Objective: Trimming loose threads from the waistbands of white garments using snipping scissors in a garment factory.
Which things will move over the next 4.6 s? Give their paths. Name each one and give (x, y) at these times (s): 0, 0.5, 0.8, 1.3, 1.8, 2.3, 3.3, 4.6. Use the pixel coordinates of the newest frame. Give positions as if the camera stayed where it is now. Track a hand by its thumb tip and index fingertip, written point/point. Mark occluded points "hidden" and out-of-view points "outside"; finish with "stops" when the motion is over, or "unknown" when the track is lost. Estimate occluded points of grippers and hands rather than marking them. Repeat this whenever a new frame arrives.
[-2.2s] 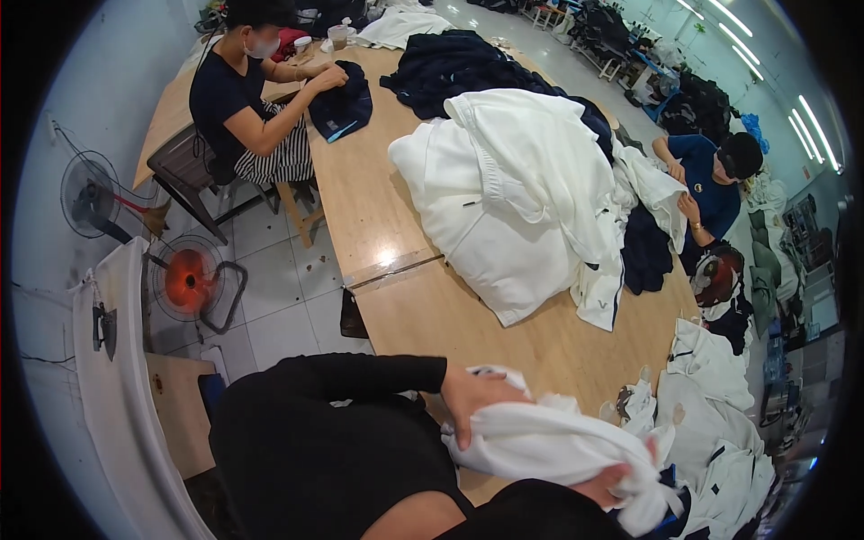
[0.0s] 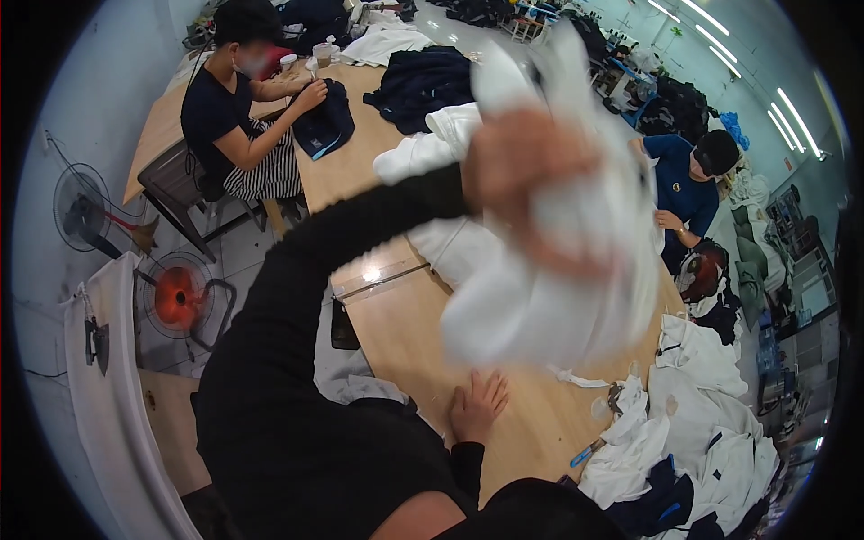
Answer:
white garment: (560, 250) (449, 37) (422, 41) (422, 41) hidden hidden hidden hidden
white drawstring shorts: (452, 124) (452, 124) (452, 124) (564, 177) (563, 357) (549, 425) (549, 426) (542, 412)
left hand: (605, 225)/(605, 149) (467, 98)/(460, 59) (498, 279)/(496, 246) (524, 205)/(531, 190) (506, 394)/(521, 384) (488, 331)/(486, 335) (487, 387)/(518, 373) (464, 407)/(473, 405)

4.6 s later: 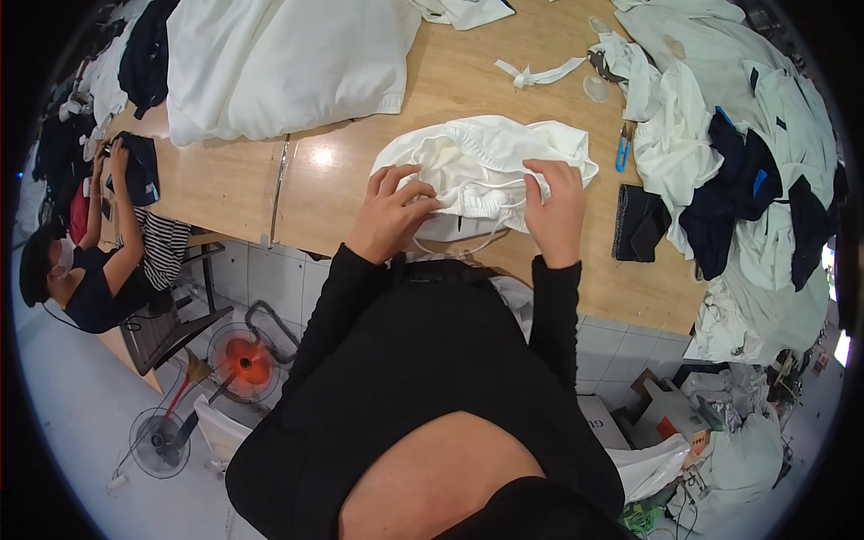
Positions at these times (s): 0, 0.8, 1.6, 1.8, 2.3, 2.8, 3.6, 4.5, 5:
white drawstring shorts: (483, 169) (518, 184) (507, 178) (504, 177) (499, 177) (513, 184) (513, 137) (510, 145) (511, 138)
left hand: (432, 216)/(437, 207) (393, 198)/(371, 191) (435, 213)/(432, 165) (436, 220)/(432, 163) (440, 219)/(434, 162) (410, 185)/(431, 142) (396, 210)/(399, 196) (449, 215)/(445, 210) (469, 163)/(494, 173)
right hand: (527, 183)/(528, 167) (652, 188)/(670, 168) (533, 256)/(535, 252) (611, 253)/(610, 246) (533, 203)/(535, 190) (605, 211)/(612, 203) (552, 263)/(566, 237) (495, 219)/(480, 224) (536, 205)/(517, 209)

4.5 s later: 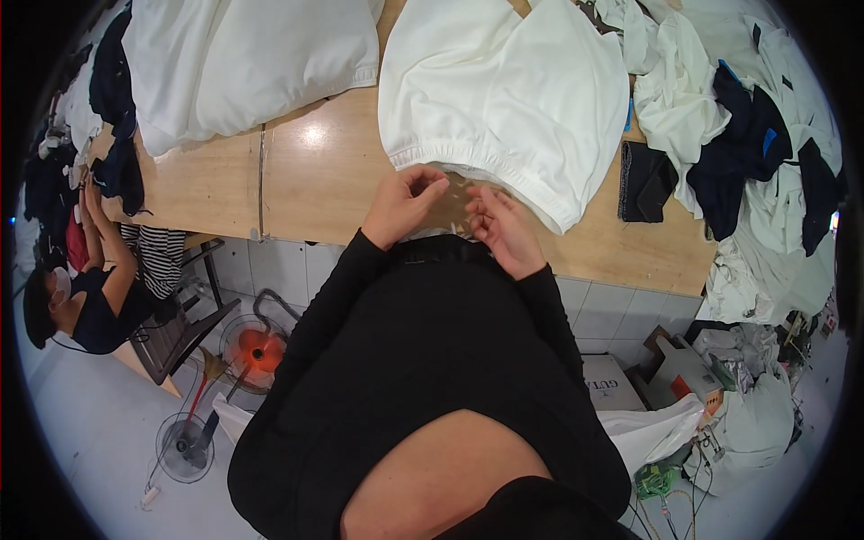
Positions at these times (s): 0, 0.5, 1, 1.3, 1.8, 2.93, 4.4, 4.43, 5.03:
white drawstring shorts: (502, 108) (502, 100) (491, 125) (488, 129) (499, 121) (508, 131) (515, 117) (516, 112) (502, 123)
left hand: (442, 186)/(438, 182) (457, 130)/(487, 139) (414, 142)/(408, 94) (410, 137)/(417, 93) (412, 170)/(426, 157) (497, 202)/(493, 179) (454, 166)/(453, 157) (461, 164)/(458, 158) (437, 154)/(430, 156)
right hand: (492, 187)/(476, 194) (534, 171)/(514, 177) (588, 213)/(581, 195) (591, 212)/(575, 215) (511, 178)/(510, 174) (557, 171)/(544, 131) (478, 172)/(482, 168) (487, 169)/(490, 167) (622, 120)/(631, 113)

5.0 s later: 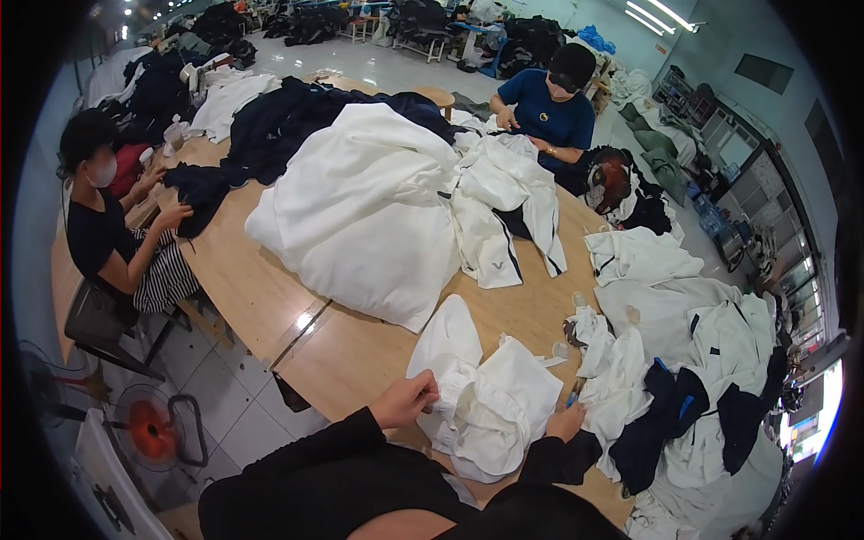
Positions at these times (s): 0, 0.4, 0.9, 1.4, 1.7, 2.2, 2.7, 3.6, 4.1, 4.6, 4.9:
blue thread snips: (574, 394) (561, 400) (476, 417) (465, 415) (463, 413) (461, 408) (460, 405) (460, 407) (461, 406) (459, 409) (473, 410)
left hand: (436, 395)/(431, 395) (439, 394)/(434, 390) (453, 386)/(448, 384) (445, 384)/(441, 382) (447, 388)/(443, 386) (448, 388)/(443, 385) (447, 391)/(443, 386) (447, 390)/(442, 386) (448, 387)/(442, 383) (427, 381)/(424, 382) (439, 381)/(436, 381)
right hand: (567, 408)/(575, 402) (566, 409)/(569, 404) (473, 425)/(473, 424) (465, 425)/(466, 420) (462, 421)/(464, 417) (460, 418)/(461, 412) (459, 413)/(460, 409) (459, 415)/(460, 409) (458, 415)/(461, 405) (443, 409)/(449, 403) (453, 408)/(458, 404)

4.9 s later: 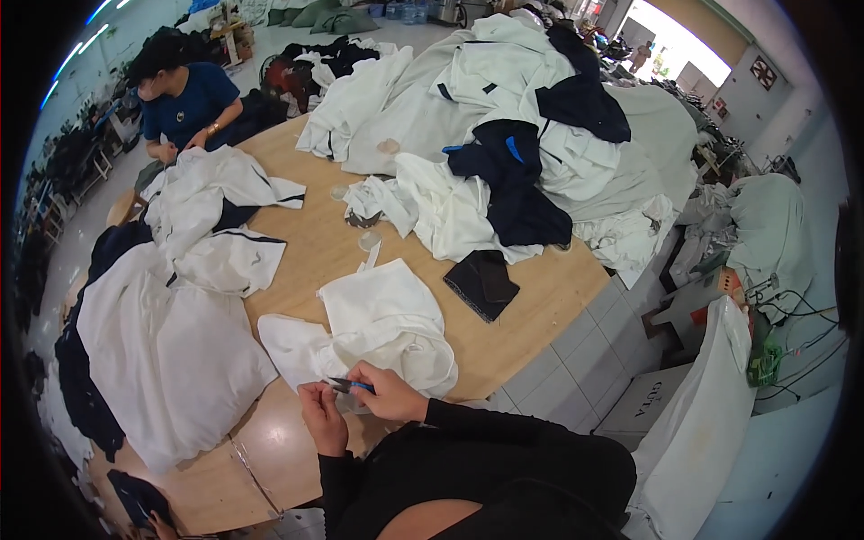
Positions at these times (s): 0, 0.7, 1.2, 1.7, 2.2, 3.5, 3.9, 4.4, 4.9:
white drawstring shorts: (367, 335) (361, 338) (362, 348) (356, 354) (342, 354) (338, 373) (300, 372) (327, 385) (333, 387)
blue thread snips: (352, 386) (352, 368) (417, 327) (423, 334) (376, 374) (447, 316) (473, 327) (435, 333) (437, 325)
left hand: (325, 387)/(324, 389) (318, 399)/(320, 399) (304, 399)/(313, 405) (289, 401)/(274, 396) (384, 398)/(365, 365) (310, 406)/(308, 381) (279, 429)/(225, 352) (310, 424)/(276, 377) (319, 420)/(277, 374)
right hand: (356, 389)/(354, 382) (351, 372)/(354, 363) (406, 331)/(415, 321) (419, 340)/(423, 328) (356, 377)/(349, 358) (419, 328)/(417, 319) (441, 341)/(434, 328) (406, 348)/(405, 340) (409, 337)/(406, 334)

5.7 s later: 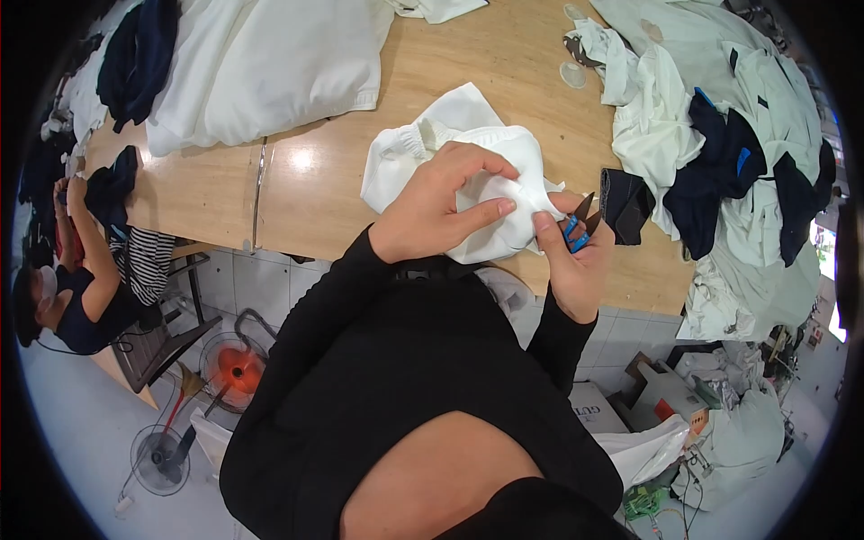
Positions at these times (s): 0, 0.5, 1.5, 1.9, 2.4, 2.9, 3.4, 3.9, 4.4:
blue thread snips: (578, 227) (572, 224) (541, 222) (530, 223) (533, 222) (533, 223) (571, 237) (531, 243) (523, 226)
left hand: (506, 205)/(511, 177) (499, 211)/(492, 196) (484, 204)/(481, 189) (480, 204)/(475, 189) (482, 210)/(479, 193) (484, 207)/(477, 191) (481, 205)/(474, 191) (484, 209)/(481, 194) (476, 200)/(472, 186)
right hand: (540, 214)/(544, 201) (530, 211)/(538, 194) (510, 218)/(544, 196) (501, 216)/(533, 203) (501, 213)/(532, 203) (502, 212)/(536, 203) (533, 206)/(562, 187) (520, 229)/(518, 203) (491, 216)/(520, 207)

